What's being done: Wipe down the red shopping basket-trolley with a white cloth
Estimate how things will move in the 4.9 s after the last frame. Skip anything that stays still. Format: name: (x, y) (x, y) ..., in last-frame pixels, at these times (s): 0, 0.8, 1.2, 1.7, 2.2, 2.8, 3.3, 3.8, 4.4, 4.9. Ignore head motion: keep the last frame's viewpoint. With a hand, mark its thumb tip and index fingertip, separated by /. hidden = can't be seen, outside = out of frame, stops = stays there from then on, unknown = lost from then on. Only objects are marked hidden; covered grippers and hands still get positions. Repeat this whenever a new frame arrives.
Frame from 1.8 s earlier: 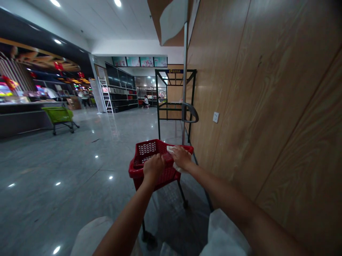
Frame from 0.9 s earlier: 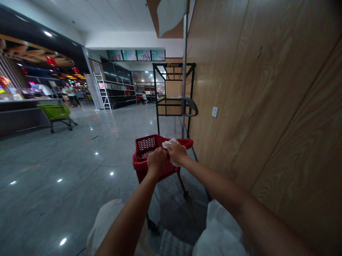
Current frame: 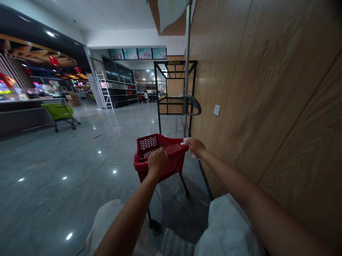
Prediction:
red shopping basket-trolley: (161, 156) (155, 155) (155, 154) (156, 157) (156, 162) (161, 162) (165, 160) stops
white cloth: (189, 146) (179, 154) (177, 152) (162, 163) (152, 160) (168, 165) (158, 166) (172, 166) (176, 167) (179, 167)
left hand: (164, 151)/(162, 151) (139, 146)/(140, 146) (167, 151)/(164, 154) (154, 159)/(153, 161) (141, 164)/(143, 163) (139, 161)/(141, 162) (149, 161)/(151, 158) (156, 159)/(155, 161) (161, 164)/(155, 159) (161, 168)/(154, 158)
right hand: (186, 142)/(183, 141) (178, 154)/(172, 151) (175, 145)/(171, 143) (156, 149)/(155, 155) (147, 151)/(145, 151) (163, 161)/(161, 160) (153, 161)/(151, 157) (167, 161)/(165, 159) (173, 163)/(171, 159) (176, 162)/(174, 159)

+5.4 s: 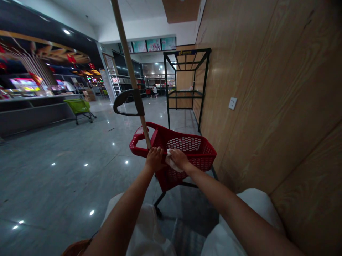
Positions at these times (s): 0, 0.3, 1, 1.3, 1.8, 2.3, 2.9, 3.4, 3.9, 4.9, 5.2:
red shopping basket-trolley: (175, 156) (175, 154) (175, 155) (174, 154) (172, 153) (175, 155) (175, 156) (165, 153) (162, 152) (166, 153) (167, 153)
white cloth: (172, 161) (194, 160) (193, 161) (168, 160) (198, 162) (174, 162) (204, 164) (188, 168) (185, 170) (187, 172) (205, 175)
left hand: (165, 162)/(164, 151) (163, 159)/(163, 149) (162, 159)/(163, 149) (161, 156)/(163, 149) (157, 158)/(158, 148) (160, 161)/(159, 150) (190, 165)/(182, 156) (178, 168)/(181, 159) (170, 168)/(174, 159) (178, 174)/(182, 162) (177, 172)/(183, 162)
right hand: (170, 155)/(168, 152) (193, 157)/(191, 153) (190, 156)/(189, 152) (165, 154)/(163, 150) (196, 158)/(195, 154) (173, 159)/(169, 153) (202, 160)/(200, 155) (187, 162)/(186, 160) (182, 168)/(181, 161) (186, 167)/(184, 162) (203, 172)/(200, 166)

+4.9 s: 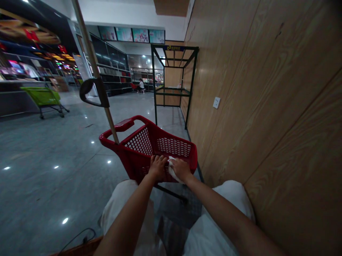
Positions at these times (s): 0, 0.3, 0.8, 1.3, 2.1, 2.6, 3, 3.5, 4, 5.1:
red shopping basket-trolley: (152, 151) (153, 151) (156, 147) (161, 146) (164, 143) stops
white cloth: (173, 169) (190, 171) (171, 177) (180, 164) (170, 172) (174, 170) (184, 168) (172, 175) (172, 175) (176, 164)
left hand: (164, 172)/(168, 161) (163, 170)/(169, 160) (150, 157)/(155, 155) (171, 174)/(167, 163) (165, 175)/(167, 166) (166, 176)/(168, 165) (163, 175)/(166, 168) (164, 179)/(164, 167) (164, 178)/(166, 166) (152, 171)/(158, 163)
right hand: (172, 165)/(170, 160) (188, 169)/(185, 163) (171, 177)/(166, 168) (181, 166)/(174, 160) (166, 171)/(164, 164) (170, 169)/(167, 161) (180, 162)/(178, 161) (163, 160)/(163, 153) (157, 164)/(155, 154) (175, 164)/(170, 158)

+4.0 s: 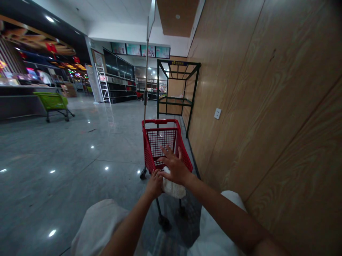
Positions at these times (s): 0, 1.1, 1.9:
red shopping basket-trolley: (165, 151) (165, 151) (168, 143)
white cloth: (173, 185) (177, 173) (176, 161)
left hand: (164, 188)/(166, 175) (152, 180)/(158, 172) (159, 170)/(164, 160)
right hand: (158, 172)/(157, 163) (176, 173)/(171, 167) (174, 162)/(174, 157)

